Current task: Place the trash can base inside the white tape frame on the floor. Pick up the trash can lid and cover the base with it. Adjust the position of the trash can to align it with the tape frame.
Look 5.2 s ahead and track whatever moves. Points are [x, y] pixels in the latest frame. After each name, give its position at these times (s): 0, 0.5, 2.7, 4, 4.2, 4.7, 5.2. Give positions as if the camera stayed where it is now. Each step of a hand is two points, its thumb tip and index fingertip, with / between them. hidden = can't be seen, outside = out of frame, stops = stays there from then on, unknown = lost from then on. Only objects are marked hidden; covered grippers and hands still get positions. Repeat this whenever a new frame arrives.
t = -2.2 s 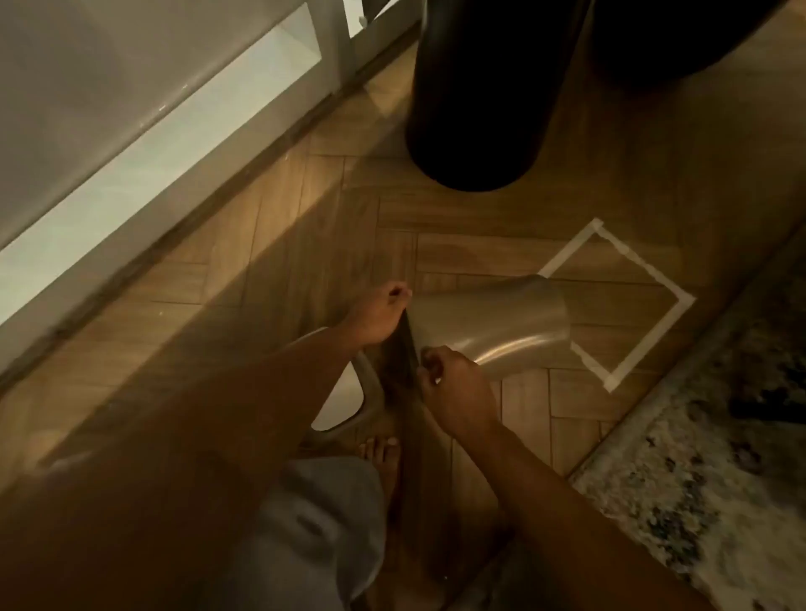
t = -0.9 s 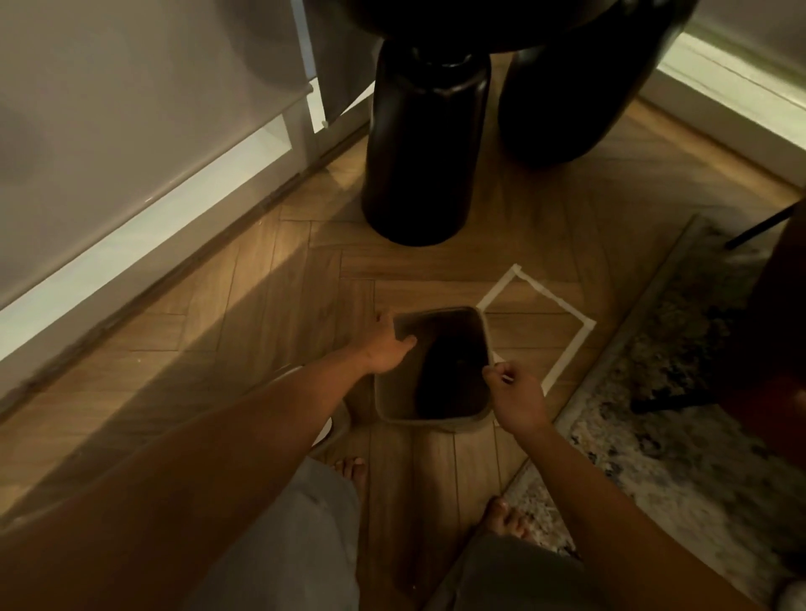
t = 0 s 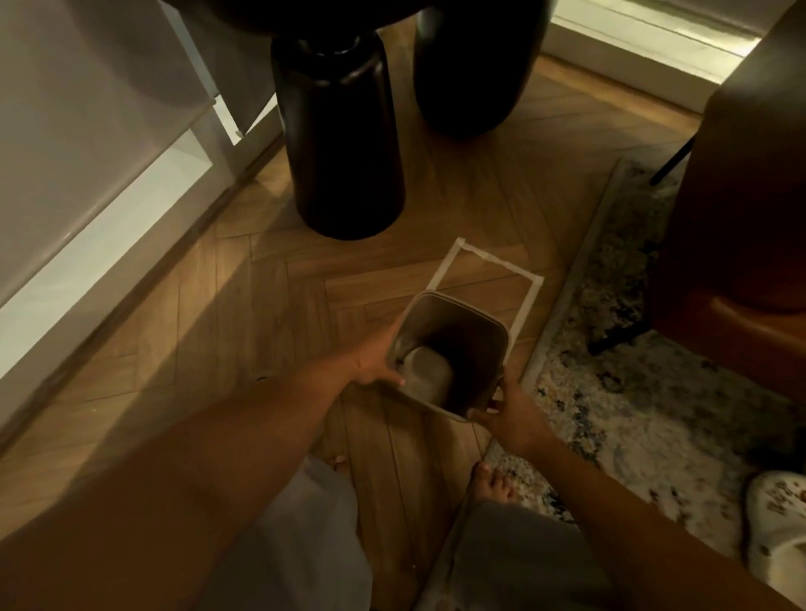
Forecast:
beige trash can base: [448, 357] [450, 361] [442, 405] stops
trash can lid with white swing flap: hidden hidden [245, 383] [458, 305] [467, 312] [456, 325] [455, 350]
left hand: [405, 385]/[407, 314] [403, 390]/[412, 314] [228, 372]/[230, 374] [431, 280]/[422, 256] [437, 278]/[423, 253] [418, 287]/[407, 304] [423, 319]/[419, 313]
right hand: [469, 416]/[488, 366] [464, 430]/[490, 372] [264, 391]/[275, 377] [509, 296]/[496, 277] [520, 301]/[505, 282] [514, 316]/[502, 314] [509, 370]/[502, 378]

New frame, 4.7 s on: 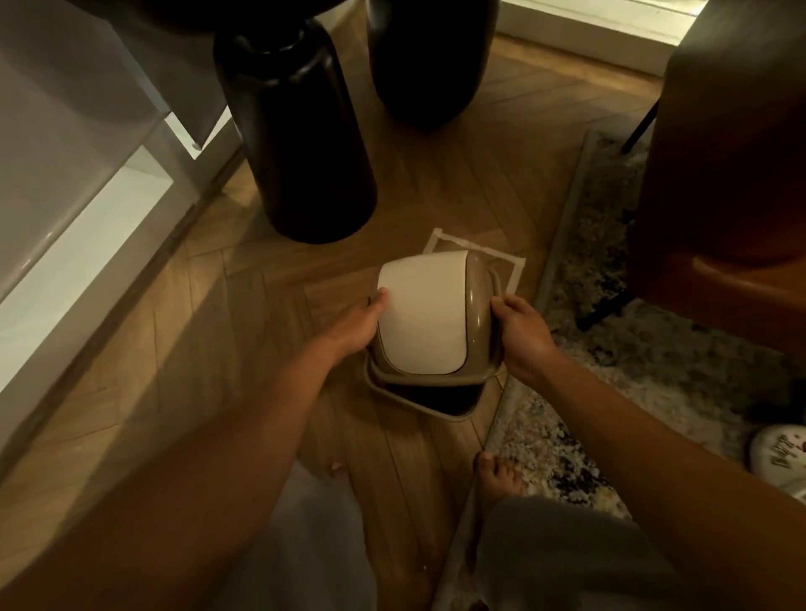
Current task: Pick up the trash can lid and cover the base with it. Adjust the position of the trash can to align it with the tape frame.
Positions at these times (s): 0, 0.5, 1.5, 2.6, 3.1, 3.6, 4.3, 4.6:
beige trash can base: [426, 396] [426, 396] [426, 396] [426, 396] [426, 396] [424, 383] [464, 323] [474, 315]
trash can lid with white swing flap: [435, 316] [437, 342] [435, 344] [439, 343] [440, 343] [443, 336] [481, 286] [481, 274]
left hand: [390, 281]/[384, 301] [400, 314]/[397, 308] [400, 323]/[394, 318] [404, 316]/[398, 307] [401, 325]/[391, 316] [401, 314]/[399, 303] [444, 285]/[432, 267] [447, 320]/[431, 264]
right hand: [493, 299]/[481, 299] [495, 356]/[490, 365] [496, 376]/[488, 350] [449, 354]/[485, 317] [431, 383]/[495, 323] [437, 401]/[502, 320] [472, 341]/[533, 280] [473, 328]/[534, 270]

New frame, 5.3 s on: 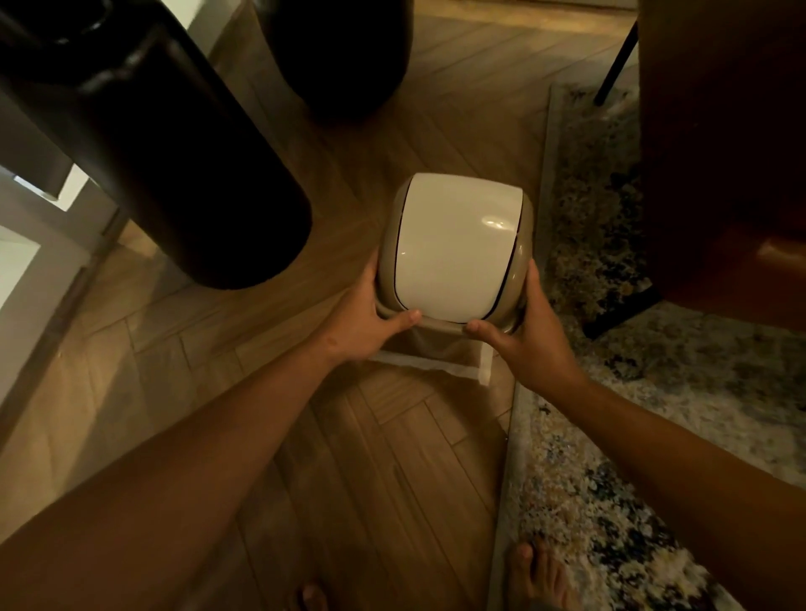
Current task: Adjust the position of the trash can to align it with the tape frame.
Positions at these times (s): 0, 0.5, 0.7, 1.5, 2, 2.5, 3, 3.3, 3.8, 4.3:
beige trash can base: [441, 338] [450, 271] [452, 259] [450, 269] [439, 299] [432, 321] [433, 328] [433, 330] [430, 317] [429, 313]
trash can lid with white swing flap: [456, 249] [466, 180] [470, 166] [465, 177] [451, 209] [442, 224] [448, 233] [444, 239] [444, 223] [444, 218]
left hand: [423, 314]/[391, 245] [431, 239]/[401, 182] [438, 228]/[406, 172] [421, 236]/[393, 185] [407, 271]/[383, 219] [378, 282]/[362, 245] [385, 289]/[368, 248] [393, 306]/[365, 251] [392, 286]/[370, 224] [396, 281]/[369, 198]
right hand: [464, 322]/[514, 244] [471, 245]/[519, 182] [476, 230]/[521, 168] [478, 248]/[518, 188] [467, 282]/[512, 209] [487, 298]/[510, 243] [487, 310]/[518, 249] [484, 318]/[516, 253] [478, 307]/[496, 247] [472, 304]/[510, 207]

